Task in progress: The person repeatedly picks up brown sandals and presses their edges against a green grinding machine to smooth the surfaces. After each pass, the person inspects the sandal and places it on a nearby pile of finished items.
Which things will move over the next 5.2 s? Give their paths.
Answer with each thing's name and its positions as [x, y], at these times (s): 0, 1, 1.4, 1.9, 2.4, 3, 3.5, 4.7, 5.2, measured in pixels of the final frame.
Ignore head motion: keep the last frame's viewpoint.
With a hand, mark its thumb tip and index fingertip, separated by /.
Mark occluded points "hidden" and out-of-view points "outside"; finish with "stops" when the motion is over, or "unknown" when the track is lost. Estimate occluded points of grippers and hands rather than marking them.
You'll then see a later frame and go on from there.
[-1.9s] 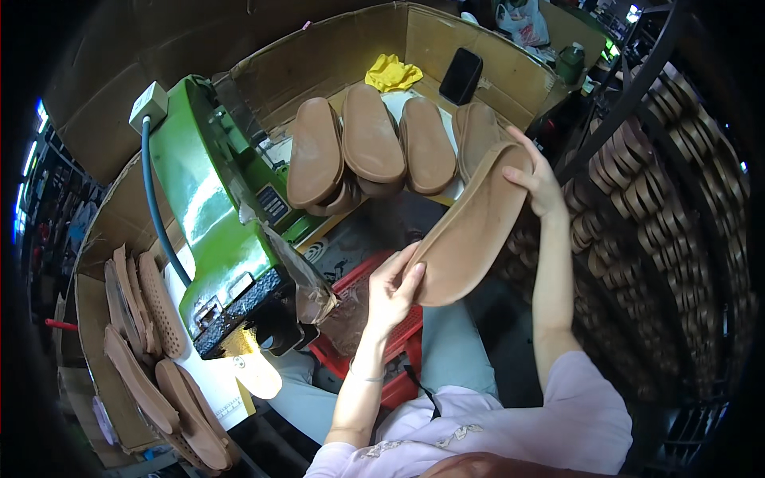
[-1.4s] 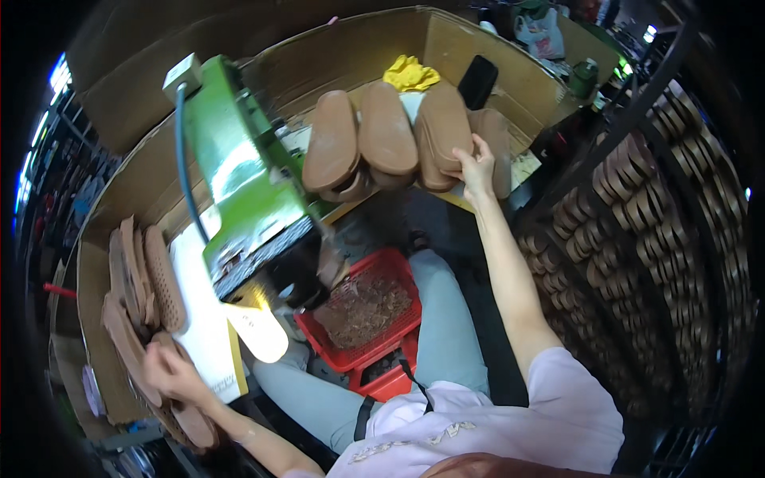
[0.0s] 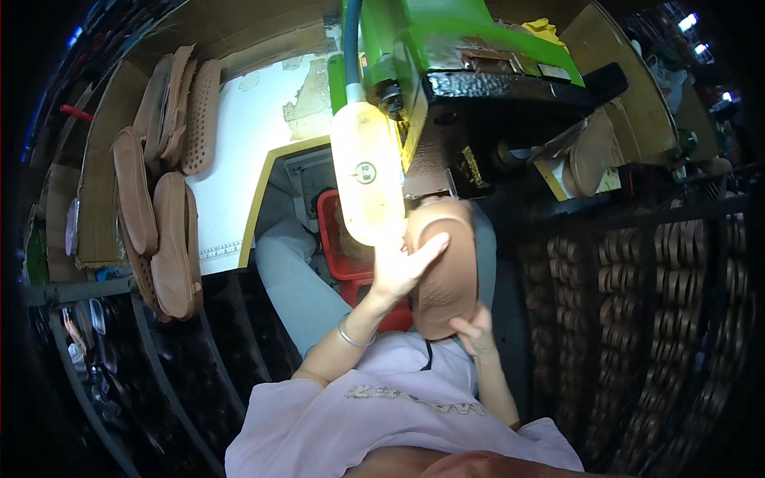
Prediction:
brown sandal sole: [442, 270] [442, 234] [383, 265] [431, 268] [425, 278] [480, 231] [354, 249] [454, 263] [477, 224]
left hand: [443, 238]/[438, 218] [370, 249]/[362, 221] [322, 312]/[320, 291] [438, 221]/[434, 208] [397, 247]/[394, 238] [417, 231]/[411, 207] [284, 254]/[283, 232] [413, 244]/[401, 219] [396, 240]/[385, 209]
right hand: [453, 321]/[459, 292] [530, 207]/[538, 184] [452, 232]/[455, 194] [435, 281]/[444, 255] [440, 346]/[444, 319] [571, 191]/[571, 174] [465, 211]/[471, 177] [506, 300]/[510, 291] [555, 211]/[560, 199]

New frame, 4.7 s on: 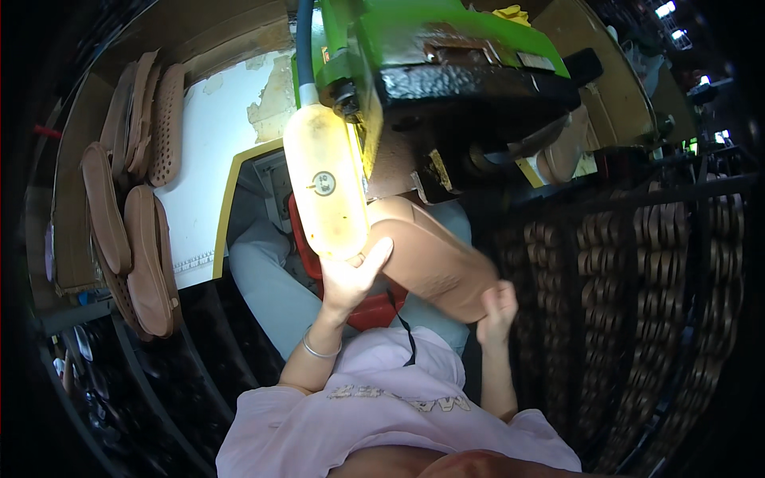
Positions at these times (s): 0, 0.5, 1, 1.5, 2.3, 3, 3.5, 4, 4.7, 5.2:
brown sandal sole: [430, 259] [458, 221] [338, 268] [366, 259] [391, 284] [564, 206] [607, 103] [557, 97] [547, 126] [547, 126]
brown sandal sole: [149, 261] [149, 261] [149, 261] [149, 261] [149, 261] [149, 261] [149, 261] [150, 262] [226, 288] [393, 280]
left hand: [387, 243]/[373, 218] [369, 240]/[355, 209] [266, 300]/[256, 269] [294, 303]/[287, 272] [372, 320]/[363, 287] [476, 267]/[462, 245] [489, 169]/[493, 163] [139, 309]/[118, 313] [258, 346]/[238, 328] [389, 249]/[382, 226]
right hand: [486, 292]/[490, 281] [532, 200]/[537, 188] [419, 214]/[433, 196] [449, 206]/[466, 189] [412, 250]/[421, 229] [587, 171]/[589, 161] [607, 162]/[611, 156] [529, 121]/[544, 131] [269, 294]/[251, 272] [416, 320]/[411, 289]

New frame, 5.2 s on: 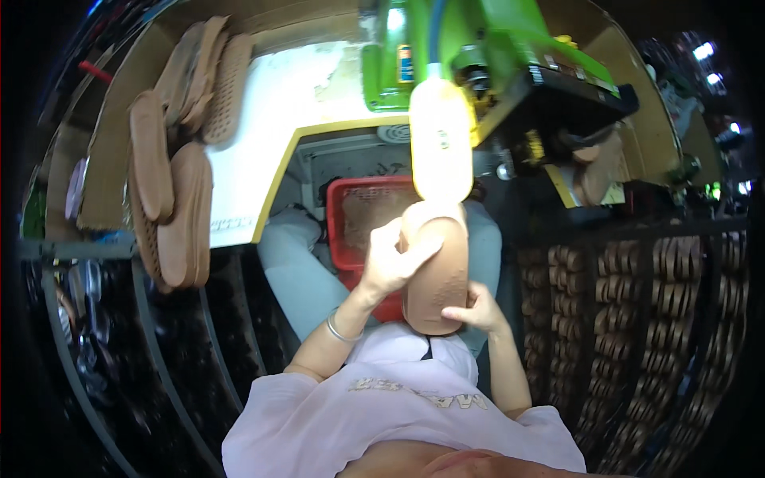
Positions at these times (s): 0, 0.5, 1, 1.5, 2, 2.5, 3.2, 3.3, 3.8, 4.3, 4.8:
brown sandal sole: [434, 269] [473, 259] [478, 227] [391, 244] [439, 253] [479, 257] [404, 235] [404, 234] [488, 231] [399, 242] [421, 243]
left hand: [439, 236]/[434, 215] [440, 224]/[438, 211] [423, 222]/[421, 201] [310, 261]/[310, 239] [448, 223]/[446, 200] [435, 226]/[426, 199] [339, 233]/[338, 219] [331, 232]/[331, 219] [423, 217]/[427, 195] [309, 231]/[314, 216] [383, 242]/[376, 228]
right hand: [444, 314]/[443, 284] [501, 323]/[508, 303] [568, 188]/[569, 177] [479, 209]/[489, 173] [462, 214]/[475, 196] [519, 311]/[524, 294] [505, 202]/[507, 178] [499, 205]/[502, 181] [571, 194]/[568, 180] [486, 207]/[483, 193] [499, 208]/[499, 195]

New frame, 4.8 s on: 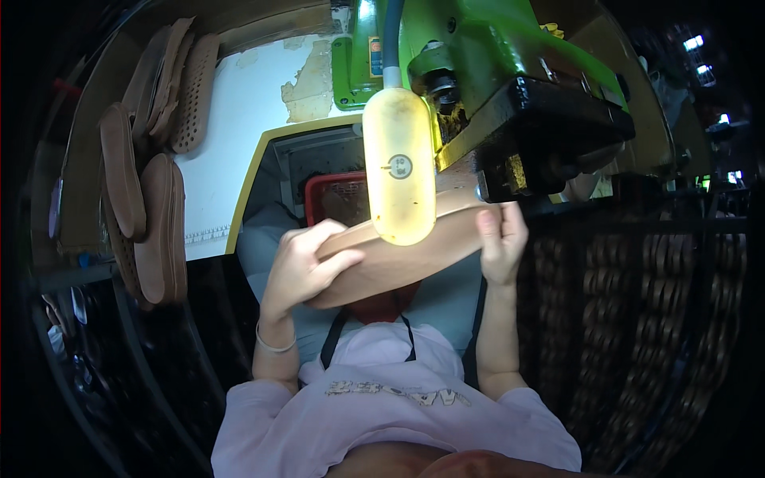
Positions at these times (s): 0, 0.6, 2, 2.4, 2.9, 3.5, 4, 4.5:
brown sandal sole: [394, 257] [380, 251] [384, 273] [432, 265] [418, 269] [450, 275] [492, 251] [545, 253]
left hand: [356, 254]/[348, 239] [341, 225]/[338, 207] [359, 286]/[349, 266] [431, 229]/[426, 204] [378, 240]/[362, 213] [426, 230]/[418, 206] [392, 246]/[376, 201] [433, 247]/[416, 200]
right hand: [480, 213]/[480, 197] [479, 219]/[474, 203] [409, 220]/[419, 201] [449, 247]/[473, 222] [452, 302]/[459, 286] [456, 342]/[456, 326] [554, 253]/[554, 246] [571, 266]/[577, 257]

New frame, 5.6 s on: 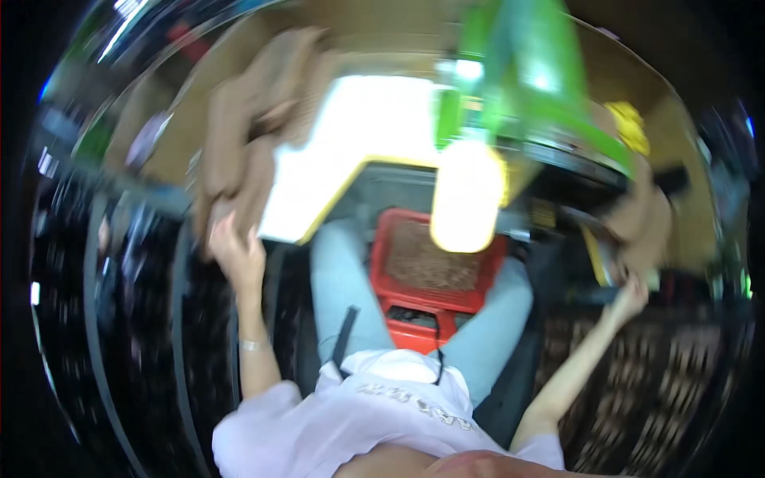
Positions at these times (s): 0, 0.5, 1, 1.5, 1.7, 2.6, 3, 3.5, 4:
brown sandal sole: [249, 191] [239, 207] [433, 273] [476, 309] [474, 313] [439, 275] [438, 299] [470, 311] [550, 281]
left hand: [259, 234]/[239, 217] [249, 246]/[223, 234] [399, 287]/[390, 232] [483, 265]/[484, 250] [464, 264]/[468, 248] [369, 275]/[375, 259] [407, 323]/[423, 292] [454, 277]/[455, 255] [483, 263]/[483, 250]
right hand: [630, 270]/[635, 266] [502, 272]/[509, 263] [487, 316]/[494, 292] [446, 364]/[453, 348] [465, 374]/[472, 358] [534, 273]/[553, 246] [480, 253]/[498, 226] [472, 378]/[480, 362] [614, 294]/[619, 282]

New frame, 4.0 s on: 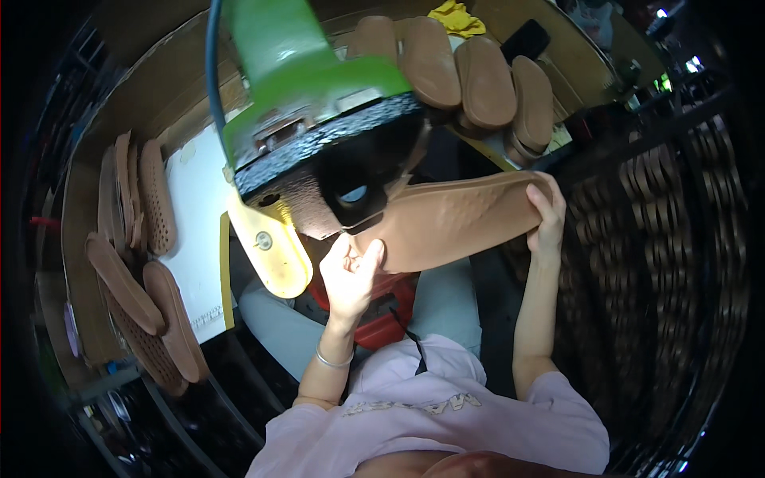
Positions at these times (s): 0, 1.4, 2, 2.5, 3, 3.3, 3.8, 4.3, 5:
brown sandal sole: [454, 220] [326, 284] [403, 249] [328, 285] [344, 312] [371, 268] [347, 281] [368, 297] [399, 290]
left hand: [379, 244]/[372, 232] [248, 302]/[237, 287] [337, 267]/[327, 255] [260, 281]/[262, 268] [327, 352]/[319, 343] [351, 295]/[325, 285] [315, 263]/[299, 255] [350, 323]/[338, 323] [367, 262]/[361, 248]
right hand: [532, 189]/[531, 175] [406, 227]/[401, 197] [482, 173]/[480, 158] [414, 216]/[415, 197] [358, 246]/[364, 226] [429, 224]/[436, 206] [430, 216]/[430, 208] [383, 239]/[400, 221] [408, 288]/[421, 252]

